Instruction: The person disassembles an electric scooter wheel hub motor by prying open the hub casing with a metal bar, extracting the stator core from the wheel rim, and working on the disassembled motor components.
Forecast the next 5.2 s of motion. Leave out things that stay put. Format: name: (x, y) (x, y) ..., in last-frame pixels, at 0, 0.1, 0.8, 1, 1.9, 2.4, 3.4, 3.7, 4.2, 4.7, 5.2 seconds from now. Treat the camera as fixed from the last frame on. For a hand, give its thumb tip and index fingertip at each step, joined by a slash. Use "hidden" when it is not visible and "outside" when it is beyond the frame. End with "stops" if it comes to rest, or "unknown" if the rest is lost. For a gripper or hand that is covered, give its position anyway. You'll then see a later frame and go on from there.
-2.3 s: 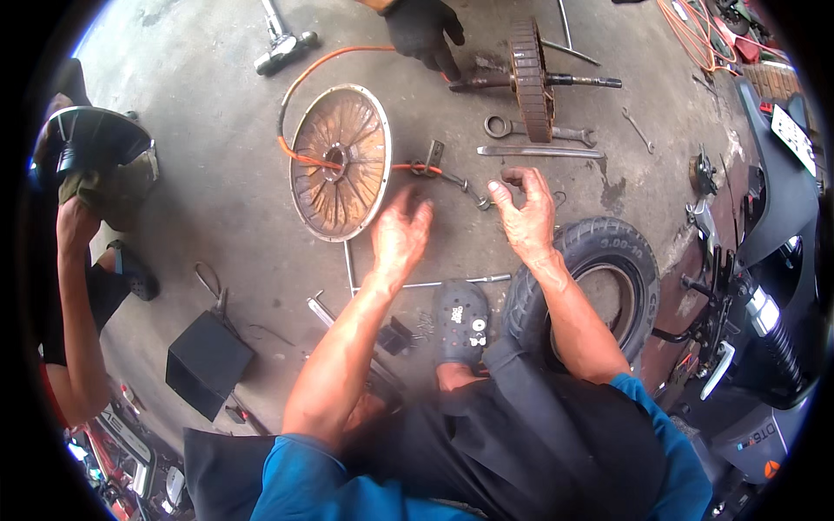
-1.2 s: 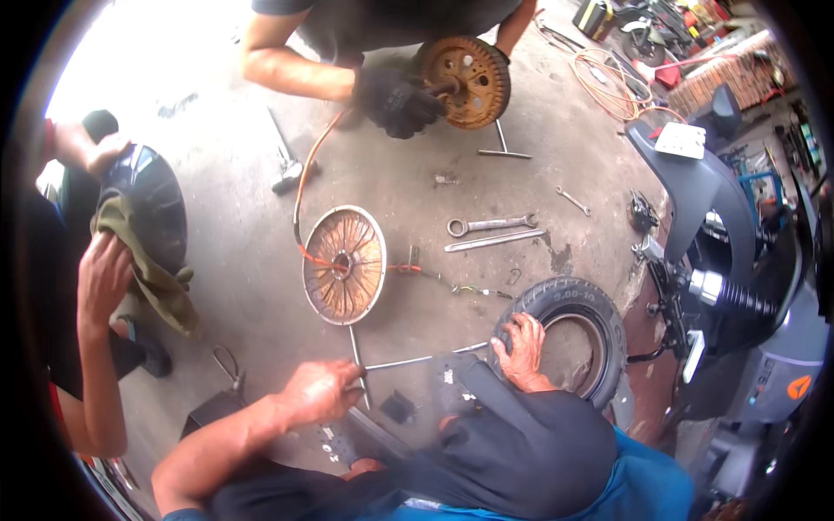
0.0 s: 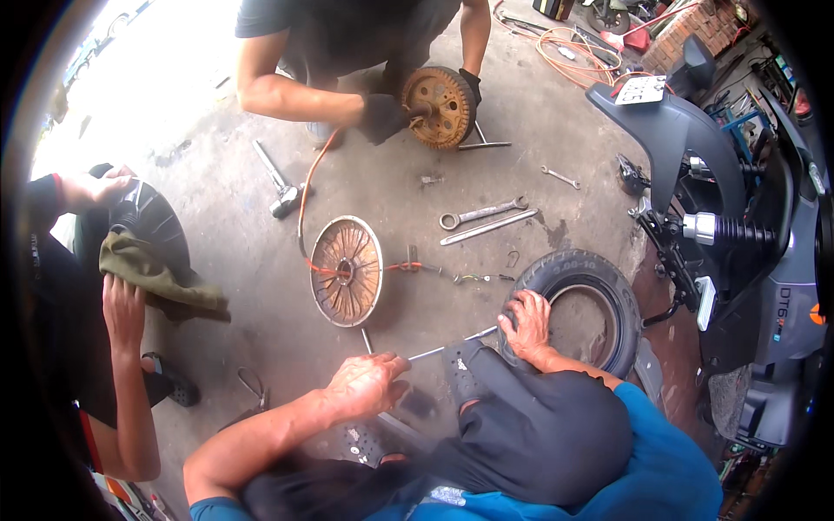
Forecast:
left hand: (405, 388)/(405, 369) (406, 389)/(406, 370) (383, 386)/(381, 377) (374, 384)/(381, 371) (379, 400)/(383, 384) (392, 399)/(390, 383) (397, 395)/(397, 379) (398, 397)/(397, 379) (396, 397)/(396, 380) (392, 398)/(392, 380) (365, 399)/(367, 391)
right hand: (503, 320)/(510, 307) (503, 320)/(511, 306) (490, 316)/(501, 302) (498, 319)/(509, 306) (502, 320)/(512, 305) (506, 321)/(517, 307) (502, 320)/(511, 306) (503, 322)/(511, 308) (503, 321)/(511, 307) (501, 321)/(511, 305) (590, 378)/(609, 367)

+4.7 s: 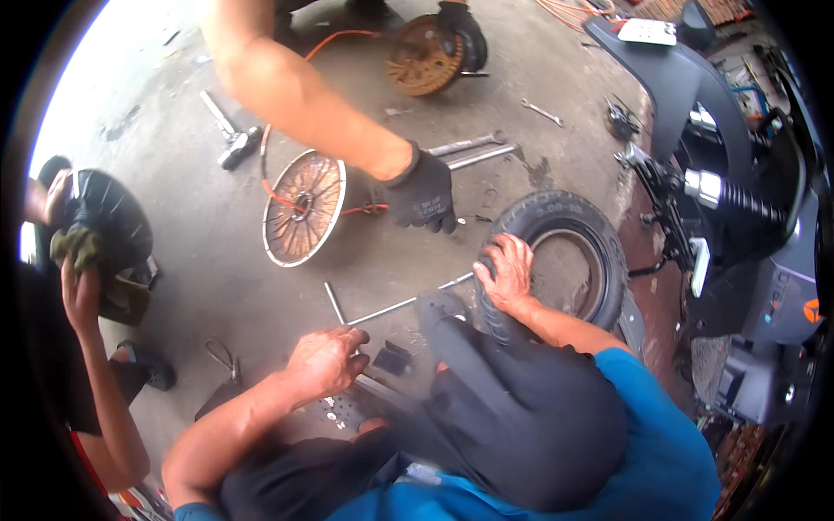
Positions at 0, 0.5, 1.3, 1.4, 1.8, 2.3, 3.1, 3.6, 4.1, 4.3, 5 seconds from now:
black scooter tire on metal rim: (554, 270) (554, 270) (554, 270) (554, 270) (554, 270) (550, 270) (553, 265) (595, 240) (592, 244) (588, 250) (570, 259)
left hand: (365, 364)/(364, 343) (336, 367)/(338, 357) (326, 356)/(333, 337) (327, 355)/(334, 336) (326, 354)/(331, 336) (343, 353)/(348, 332) (398, 348)/(407, 322) (388, 345)/(395, 320) (402, 344)/(408, 319) (405, 347)/(414, 319) (393, 342)/(395, 324)
right hand: (480, 269)/(491, 252) (575, 334)/(595, 323) (539, 340)/(547, 321) (539, 335)/(547, 318) (561, 327)/(571, 313) (578, 338)/(563, 347) (571, 329)/(535, 319) (643, 307)/(629, 301) (633, 307)/(625, 301) (625, 330)/(613, 323) (554, 302)/(572, 292)

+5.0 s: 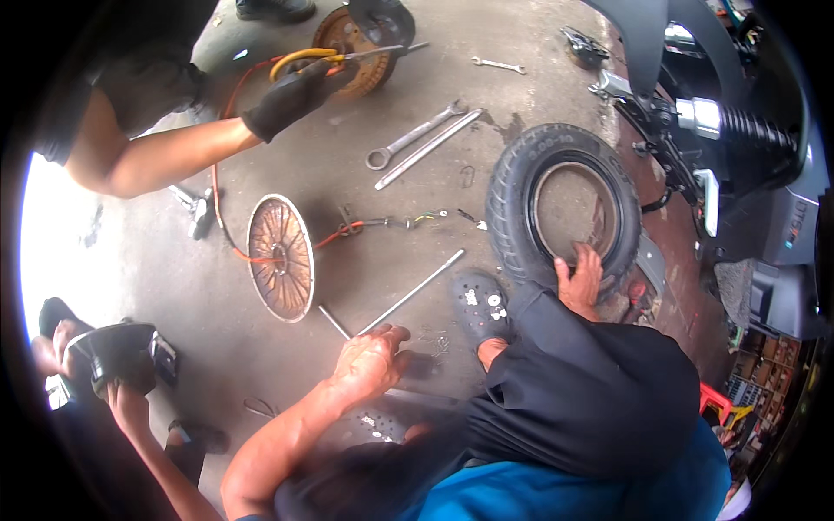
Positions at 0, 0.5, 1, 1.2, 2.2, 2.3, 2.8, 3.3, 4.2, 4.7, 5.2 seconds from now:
left hand: (405, 358)/(403, 338) (400, 323)/(399, 299) (380, 337)/(380, 315) (380, 340)/(379, 320) (375, 341)/(372, 322) (374, 341)/(371, 323) (375, 340)/(373, 321) (375, 343)/(374, 323) (375, 340)/(374, 320) (375, 338)/(374, 317) (381, 328)/(377, 307)

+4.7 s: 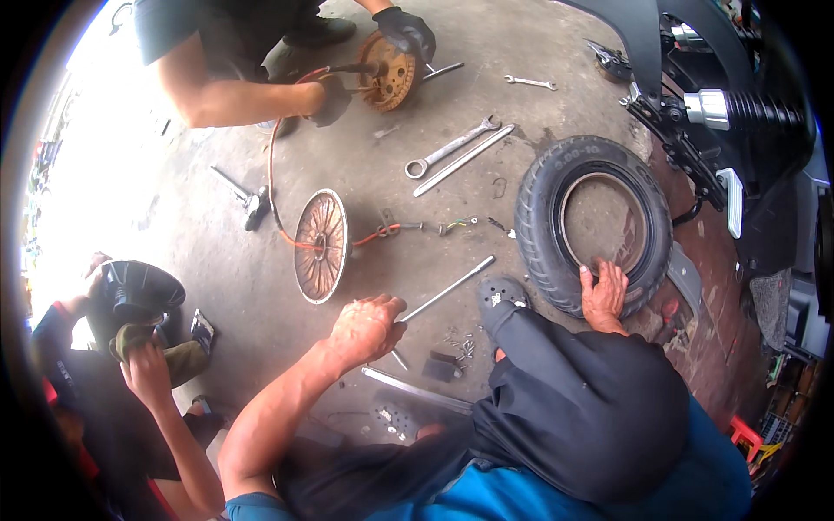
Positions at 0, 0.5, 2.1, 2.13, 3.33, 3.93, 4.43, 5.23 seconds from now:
rusty ribbed hub motor cover: (322, 246) (322, 246) (332, 267) stops
left hand: (399, 329)/(401, 311) (406, 321)/(405, 302) (363, 332)/(362, 326) (359, 333)/(359, 327) (344, 320)/(341, 315) (346, 322)/(341, 316) (346, 320)/(342, 313) (341, 316)/(342, 312)

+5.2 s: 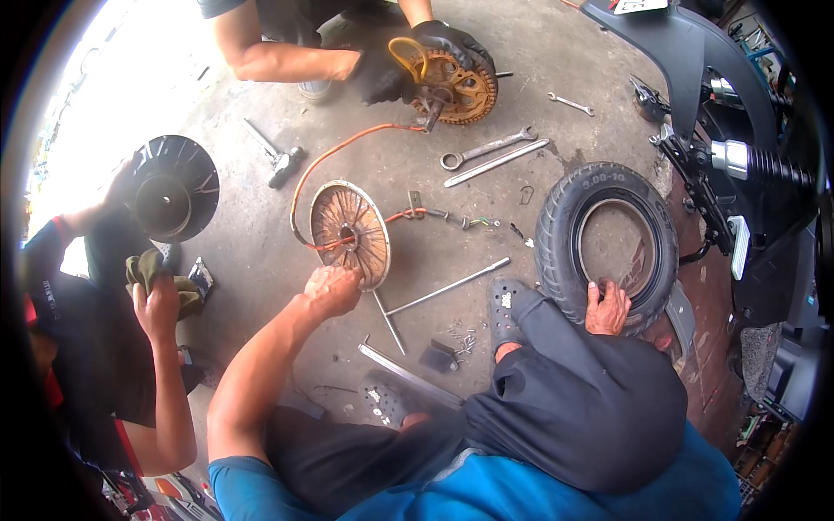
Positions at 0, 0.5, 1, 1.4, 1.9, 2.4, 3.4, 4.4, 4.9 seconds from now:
left hand: (351, 289)/(352, 285) (352, 288)/(352, 284) (350, 286)/(351, 284) (349, 286)/(351, 283) (354, 290)/(349, 282) (351, 286)/(354, 283) (352, 274)/(352, 267) (350, 286)/(352, 284) (332, 270)/(332, 261)

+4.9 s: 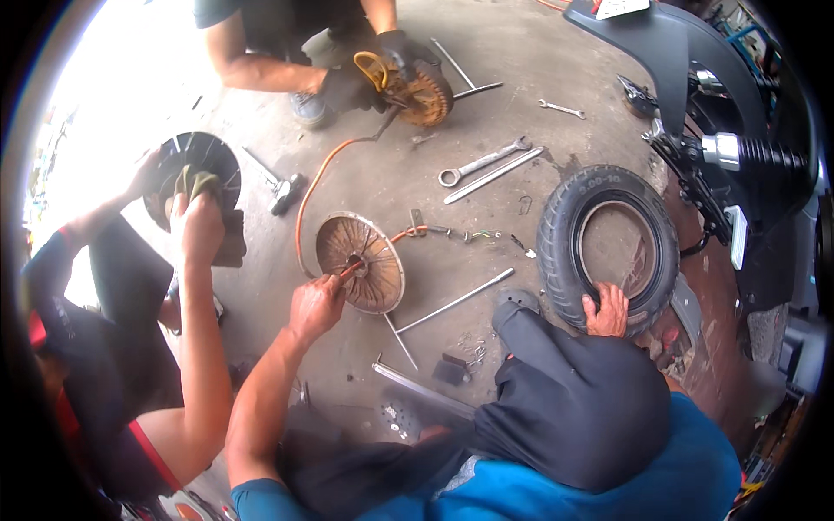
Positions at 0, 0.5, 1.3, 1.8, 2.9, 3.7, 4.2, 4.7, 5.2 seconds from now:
left hand: (343, 292)/(344, 283) (355, 297)/(355, 285) (359, 291)/(359, 283) (353, 294)/(358, 275) (356, 293)/(363, 269) (358, 293)/(356, 285) (358, 295)/(351, 294) stops

